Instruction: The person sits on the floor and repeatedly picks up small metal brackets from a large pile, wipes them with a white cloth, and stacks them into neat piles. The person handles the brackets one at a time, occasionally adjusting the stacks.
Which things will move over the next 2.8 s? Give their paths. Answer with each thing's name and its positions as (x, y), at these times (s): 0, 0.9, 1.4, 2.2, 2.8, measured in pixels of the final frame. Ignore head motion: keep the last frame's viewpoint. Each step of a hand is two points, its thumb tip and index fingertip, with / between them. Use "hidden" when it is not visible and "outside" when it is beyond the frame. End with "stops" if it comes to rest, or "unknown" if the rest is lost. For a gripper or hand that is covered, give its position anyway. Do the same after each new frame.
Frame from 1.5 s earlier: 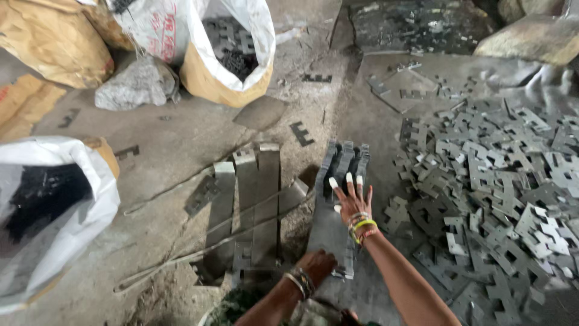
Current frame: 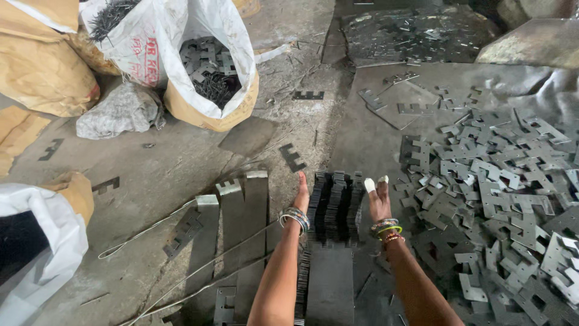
left hand: (300, 162)/(304, 164) (328, 283)/(313, 243) (319, 239)/(300, 218) outside (401, 287)/(384, 272)
right hand: (367, 174)/(382, 165) (367, 253)/(372, 245) (364, 241)/(363, 247) outside (533, 303)/(541, 293)

